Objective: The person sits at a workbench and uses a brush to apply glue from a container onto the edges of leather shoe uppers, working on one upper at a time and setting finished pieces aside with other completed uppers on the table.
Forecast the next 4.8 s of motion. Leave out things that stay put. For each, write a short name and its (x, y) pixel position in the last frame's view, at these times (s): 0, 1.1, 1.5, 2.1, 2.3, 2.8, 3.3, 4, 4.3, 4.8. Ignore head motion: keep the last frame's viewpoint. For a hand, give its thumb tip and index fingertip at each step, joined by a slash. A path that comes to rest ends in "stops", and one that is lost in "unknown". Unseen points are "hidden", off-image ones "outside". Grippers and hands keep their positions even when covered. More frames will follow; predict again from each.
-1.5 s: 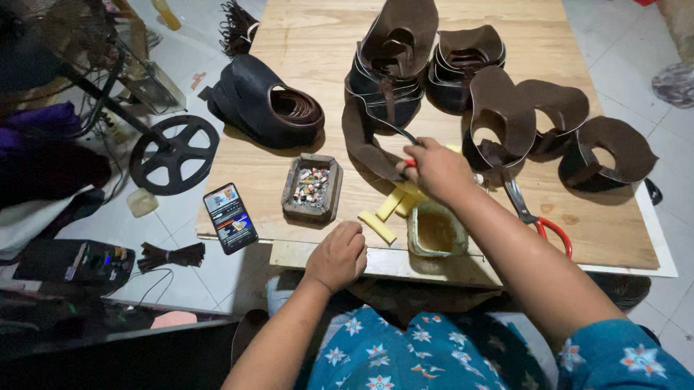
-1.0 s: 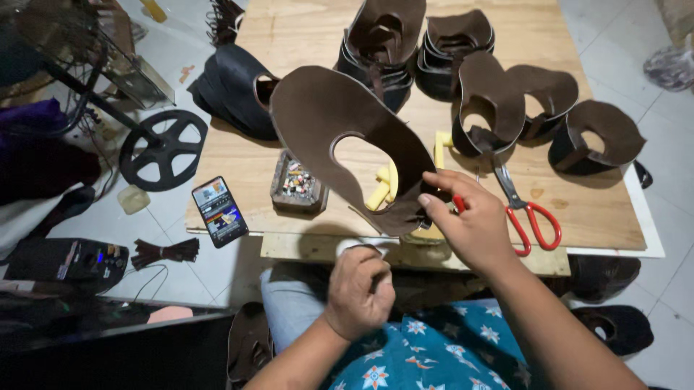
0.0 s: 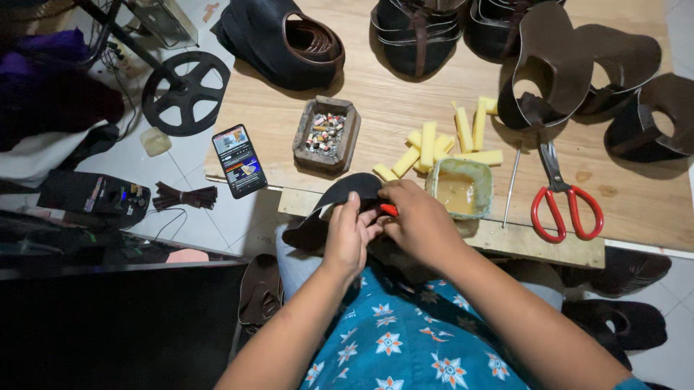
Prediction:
red-handled glue brush: (389, 210) (420, 135) (496, 174) (513, 206) (434, 187) (410, 174) (386, 179) (478, 191) (506, 201) (405, 193)
black and brown leather shoe upper: (334, 211) (363, 210) (364, 209) (365, 212) (367, 212) (368, 212) (367, 215) (359, 208) stops
left hand: (352, 195)/(370, 195) (384, 184)/(376, 182) (384, 188)/(381, 183) (384, 194)/(377, 183) (387, 194)/(380, 188) (390, 199)/(384, 182) (392, 202)/(385, 174) (378, 197)/(368, 197) stops
right hand: (387, 224)/(382, 194) (404, 143)/(412, 125) (487, 179)/(492, 170) (507, 202)/(510, 195) (445, 198)/(447, 184) (407, 179)/(409, 173) (388, 186)/(387, 173) (475, 189)/(483, 181) (503, 197)/(505, 192) (410, 201)/(407, 189)

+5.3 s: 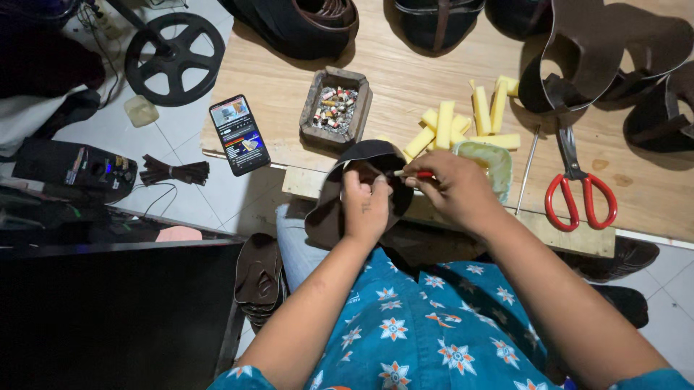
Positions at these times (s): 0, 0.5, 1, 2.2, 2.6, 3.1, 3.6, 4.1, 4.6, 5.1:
red-handled glue brush: (410, 174) (398, 180) (394, 187) (387, 174) (381, 171) (386, 173) (394, 187) (385, 170) (469, 160) (490, 186)
black and brown leather shoe upper: (356, 192) (349, 202) (351, 203) (350, 201) (352, 201) (353, 200) (353, 199) (359, 206) (326, 178) (330, 136)
left hand: (383, 177)/(372, 176) (361, 170)/(360, 174) (360, 172)/(362, 180) (367, 178)/(368, 175) (371, 179)/(369, 177) (364, 173)/(363, 179) (360, 172)/(364, 173) (359, 189)/(360, 187) (419, 280)/(421, 260) (382, 215)/(351, 176)
right hand: (414, 183)/(408, 170) (400, 191)/(402, 178) (403, 198)/(397, 185) (384, 184)/(382, 168) (393, 186)/(382, 170) (401, 190)/(392, 177) (408, 201)/(397, 186) (389, 183)/(392, 169) (439, 172)/(443, 170) (470, 180)/(454, 182)

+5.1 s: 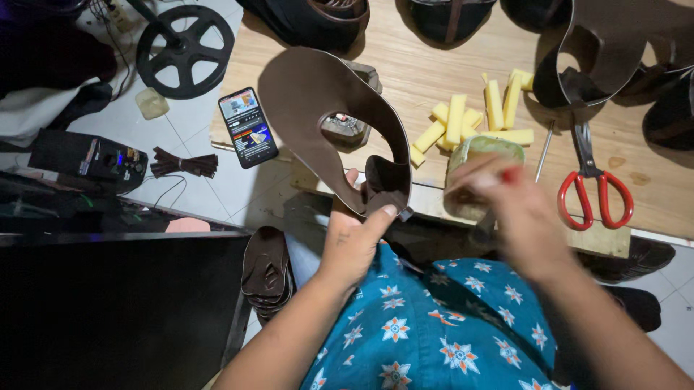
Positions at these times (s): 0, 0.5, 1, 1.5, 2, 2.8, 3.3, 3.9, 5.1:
red-handled glue brush: (501, 182) (414, 224) (497, 200) (516, 170) (447, 219) (428, 223) (520, 174) (460, 217) (427, 199)
black and brown leather shoe upper: (338, 130) (382, 150) (359, 154) (352, 141) (379, 135) (366, 143) (374, 136) (415, 143) (402, 139)
left hand: (389, 210)/(359, 170) (389, 254)/(378, 194) (378, 248)/(358, 195) (364, 219)/(356, 190) (379, 208)/(374, 183) (375, 207)/(379, 185) (369, 203)/(367, 180) (388, 197)/(369, 178) (395, 198)/(366, 186)
right hand: (481, 176)/(464, 178) (413, 239)/(408, 222) (502, 207)/(502, 195) (507, 173)/(515, 165) (450, 233)/(450, 215) (431, 226)/(428, 222) (514, 175)/(521, 172) (460, 227)/(461, 213) (425, 206)/(427, 197)

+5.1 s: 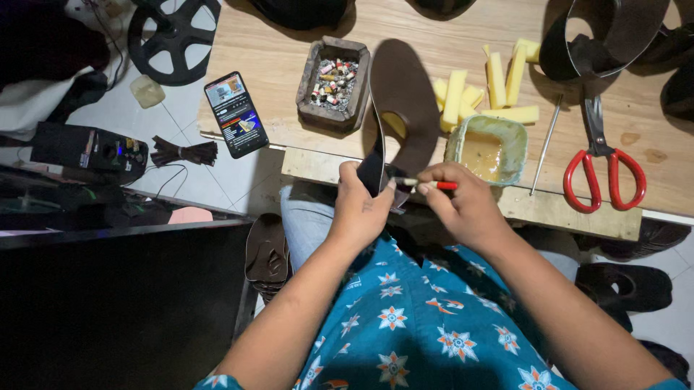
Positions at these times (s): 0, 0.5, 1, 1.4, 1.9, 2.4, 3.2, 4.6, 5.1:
red-handled glue brush: (425, 184) (437, 204) (420, 208) (429, 206) (431, 217) (415, 220) (424, 235) (424, 238) (419, 203)
black and brown leather shoe upper: (399, 121) (399, 116) (406, 123) (412, 132) (381, 117) (390, 128) (373, 137) (396, 160) (394, 170)
left hand: (392, 183)/(362, 171) (384, 169)/(357, 164) (381, 172)/(356, 170) (386, 184)/(357, 173) (376, 189)/(362, 173) (351, 188)/(372, 184) (360, 195)/(381, 194) (374, 195)/(372, 192) (377, 222)/(365, 201)
right hand: (423, 192)/(425, 182) (434, 212)/(437, 202) (415, 223)/(418, 206) (427, 211)/(432, 202) (431, 227)/(434, 216) (417, 231)/(412, 222) (434, 244)/(427, 237) (428, 253)/(419, 232) (423, 220)/(418, 202)

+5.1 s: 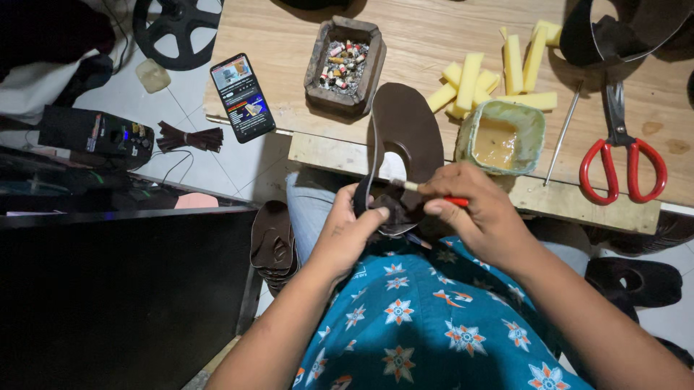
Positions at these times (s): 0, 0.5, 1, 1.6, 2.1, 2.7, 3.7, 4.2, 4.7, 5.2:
red-handled glue brush: (428, 192) (419, 209) (416, 222) (437, 225) (418, 245) (472, 204) (661, 162) (661, 142) (648, 150) (647, 151)
black and brown leather shoe upper: (402, 158) (401, 161) (402, 165) (399, 175) (407, 183) (409, 177) (417, 161) (518, 53) outside outside
left hand: (384, 210)/(372, 189) (377, 213)/(375, 194) (378, 222)/(375, 196) (379, 232)/(375, 209) (375, 238)/(386, 211) (386, 252)/(388, 201) (397, 235)/(392, 184) (466, 121)/(472, 94) outside outside/(657, 3)
right hand: (432, 209)/(427, 190) (419, 221)/(419, 209) (419, 232)/(415, 220) (440, 233)/(438, 224) (427, 259)/(422, 246) (472, 222)/(474, 209) (648, 148)/(643, 152) (643, 134)/(656, 140) (633, 136)/(643, 145) (633, 140)/(643, 151)

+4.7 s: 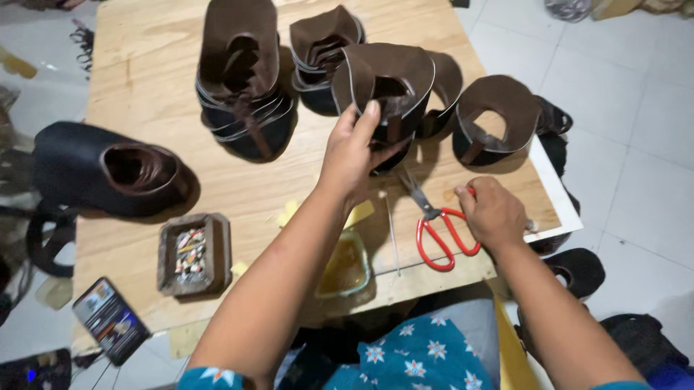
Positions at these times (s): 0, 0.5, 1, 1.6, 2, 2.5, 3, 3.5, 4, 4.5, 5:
red-handled glue brush: (475, 195) (474, 197) (483, 187) (486, 182) (482, 182) (396, 257) (389, 284) (339, 288) (333, 252) (313, 237) (364, 243)
black and brown leather shoe upper: (384, 95) (412, 69) stops
black and brown leather shoe upper: (108, 170) (108, 170) (108, 170) (106, 167) (111, 133) (236, 339) (304, 371) (253, 332) (264, 322) (276, 306) (270, 317)
left hand: (373, 106)/(381, 100) (375, 126)/(394, 123) (174, 224)/(166, 219) (168, 167)/(115, 202) (157, 173)/(109, 178) (274, 294)/(271, 274) (152, 345)/(151, 330) (310, 302)/(311, 294) (302, 290)/(303, 277) (298, 276)/(290, 265) (294, 288)/(285, 275)
right hand: (458, 190)/(470, 192) (460, 193)/(472, 196) (469, 184)/(484, 190) (469, 179)/(485, 185) (464, 177)/(480, 181) (380, 267)/(378, 253) (360, 289)/(370, 290) (314, 296)/(313, 290) (314, 267)/(327, 274) (298, 248)/(299, 231) (352, 249)/(357, 237)

